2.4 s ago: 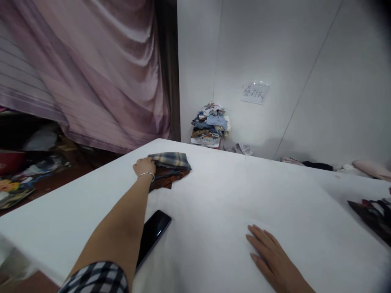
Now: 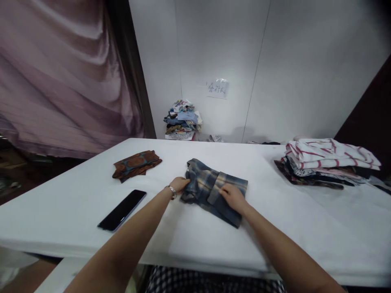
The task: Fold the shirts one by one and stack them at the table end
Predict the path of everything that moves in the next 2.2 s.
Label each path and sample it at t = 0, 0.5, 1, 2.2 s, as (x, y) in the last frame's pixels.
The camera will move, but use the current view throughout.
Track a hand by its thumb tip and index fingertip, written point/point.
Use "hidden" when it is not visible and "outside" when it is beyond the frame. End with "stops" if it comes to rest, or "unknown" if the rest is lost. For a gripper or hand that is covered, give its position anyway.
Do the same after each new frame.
blue and yellow plaid shirt: (214, 190) (223, 190) (215, 191) (213, 194)
left hand: (191, 180)/(188, 182) (177, 172)/(178, 173) (160, 178)/(159, 178) (155, 192)/(153, 185)
right hand: (222, 188)/(222, 192) (301, 192)/(304, 190) (223, 184)/(222, 181) (209, 183)/(204, 176)

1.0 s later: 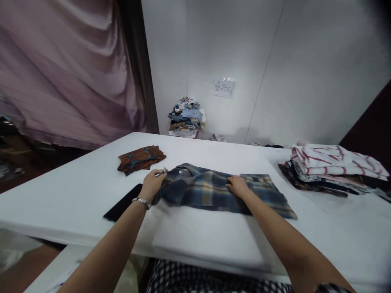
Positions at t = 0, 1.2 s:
left hand: (165, 174)/(164, 173) (160, 188)/(158, 181)
right hand: (227, 184)/(225, 181) (212, 182)/(207, 174)

